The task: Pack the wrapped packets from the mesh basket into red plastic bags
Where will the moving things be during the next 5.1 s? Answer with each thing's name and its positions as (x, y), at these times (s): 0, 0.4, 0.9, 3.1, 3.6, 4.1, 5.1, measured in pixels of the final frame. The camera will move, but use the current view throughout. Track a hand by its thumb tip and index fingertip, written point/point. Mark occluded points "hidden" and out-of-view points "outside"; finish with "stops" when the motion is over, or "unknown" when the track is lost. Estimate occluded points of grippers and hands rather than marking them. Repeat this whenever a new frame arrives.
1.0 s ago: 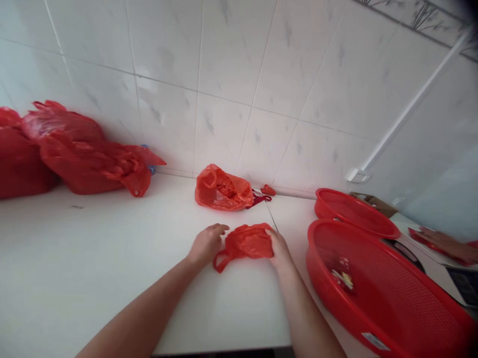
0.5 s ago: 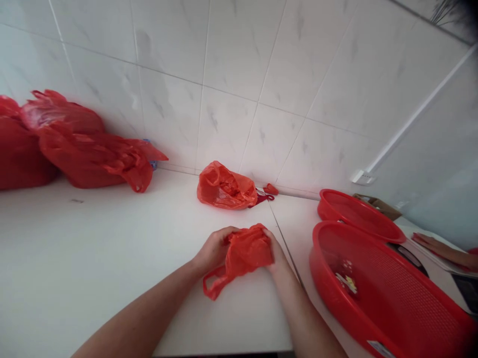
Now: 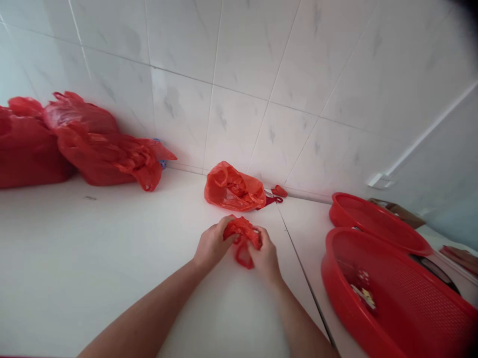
red plastic bag: (243, 236) (245, 227) (254, 223) hidden (230, 238) (231, 249) (238, 241)
left hand: (230, 233)/(232, 220) (200, 212)/(206, 209) (202, 222)/(207, 215) (215, 235)/(214, 220) unknown
right hand: (250, 242)/(255, 227) (279, 235)/(280, 231) (300, 238)/(301, 228) unknown

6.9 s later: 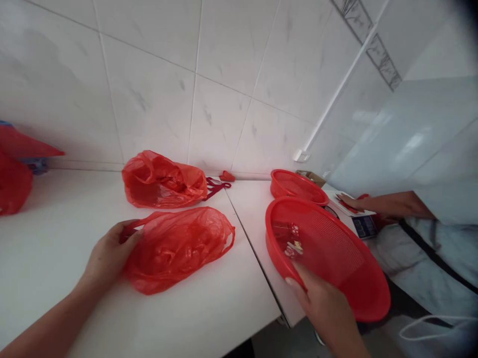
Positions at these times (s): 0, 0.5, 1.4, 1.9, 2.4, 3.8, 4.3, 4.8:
handful of wrapped packets: (292, 244) (292, 244) hidden hidden (282, 225) (181, 251) stops
left hand: (144, 230)/(141, 224) (145, 231)/(142, 225) (145, 232)/(143, 225) (144, 230)/(141, 221) (136, 230)/(137, 222) (139, 234)/(129, 241) stops
right hand: (292, 279)/(291, 260) (289, 304)/(284, 278) unknown

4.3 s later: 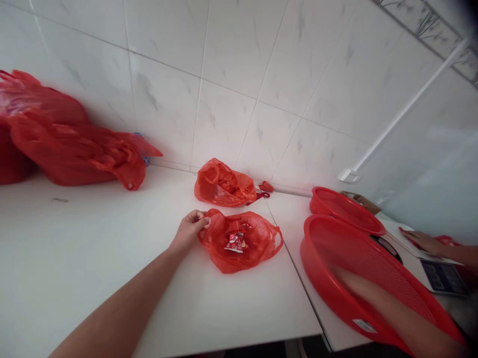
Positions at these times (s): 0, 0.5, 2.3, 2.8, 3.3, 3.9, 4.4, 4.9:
red plastic bag: (239, 241) (239, 241) (244, 226) (240, 231) (234, 223) (233, 228) (238, 241) (240, 244)
handful of wrapped packets: (236, 239) (236, 239) (238, 226) (232, 229) hidden hidden hidden hidden
left hand: (210, 219)/(203, 222) (210, 219)/(203, 222) (206, 188)/(195, 188) (193, 243)/(192, 217) (220, 218)/(219, 214) (204, 208)/(212, 208) (221, 219)/(221, 220) (226, 221)/(217, 227)

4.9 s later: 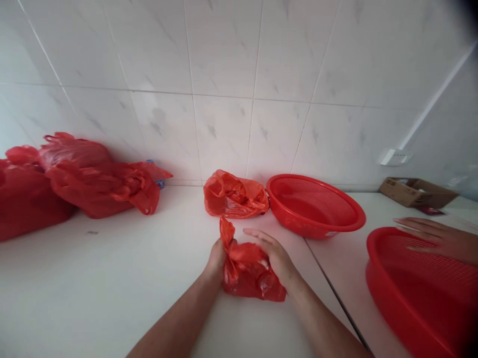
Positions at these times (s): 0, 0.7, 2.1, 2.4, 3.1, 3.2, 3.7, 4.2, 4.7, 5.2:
red plastic bag: (250, 271) (257, 276) (269, 270) (269, 276) (140, 252) (127, 250) (123, 253) stops
red plastic bag: hidden hidden hidden hidden hidden hidden hidden hidden (246, 200) (236, 248)
left hand: (236, 239)/(227, 248) (258, 263)/(250, 232) (269, 293)/(277, 296) (291, 324)/(292, 276) unknown
right hand: (254, 243)/(243, 236) (254, 234)/(255, 243) (270, 236)/(266, 233) unknown

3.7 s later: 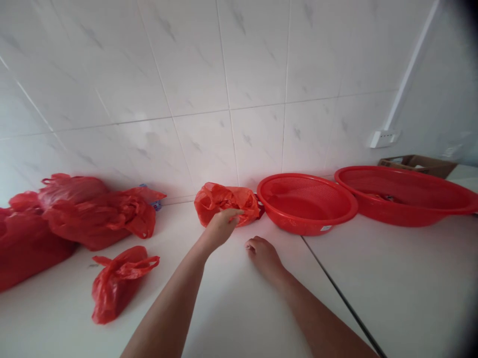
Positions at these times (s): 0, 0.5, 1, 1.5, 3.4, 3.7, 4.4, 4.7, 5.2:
red plastic bag: hidden hidden (235, 209) (231, 260) (255, 287) (251, 304) (237, 258) (233, 262) (255, 260)
red bag of spare bags: (226, 203) (227, 207) (223, 208) (227, 210) (222, 213) stops
left hand: (236, 221)/(244, 214) (244, 216)/(247, 214) (232, 201)/(235, 202) (219, 244)/(213, 249) (223, 258)/(223, 262) unknown
right hand: (253, 251)/(247, 252) (251, 241)/(245, 223) (252, 238)/(252, 215) (254, 232)/(252, 220) (246, 260)/(243, 258) (244, 271)/(244, 271) (273, 228)/(274, 223) (274, 225)/(273, 224) (266, 232)/(268, 240)

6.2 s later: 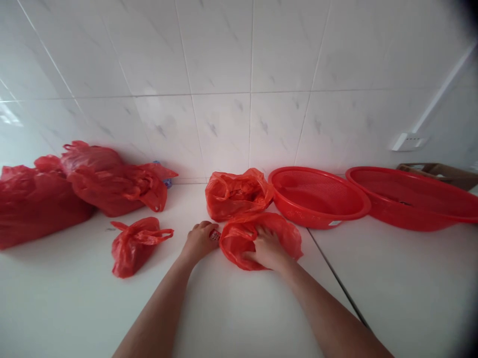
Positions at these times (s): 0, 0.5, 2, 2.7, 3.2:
red plastic bag: (260, 240) (261, 240) (256, 236) (243, 237) (238, 242)
small red wrapped packet: (215, 235) (233, 243) (233, 243) hidden hidden
left hand: (217, 236)/(218, 226) (232, 243)/(235, 232) unknown
right hand: (243, 254)/(247, 230) (244, 257)/(244, 230) (239, 245)/(239, 247) (252, 236)/(251, 230) (251, 235)/(250, 238)

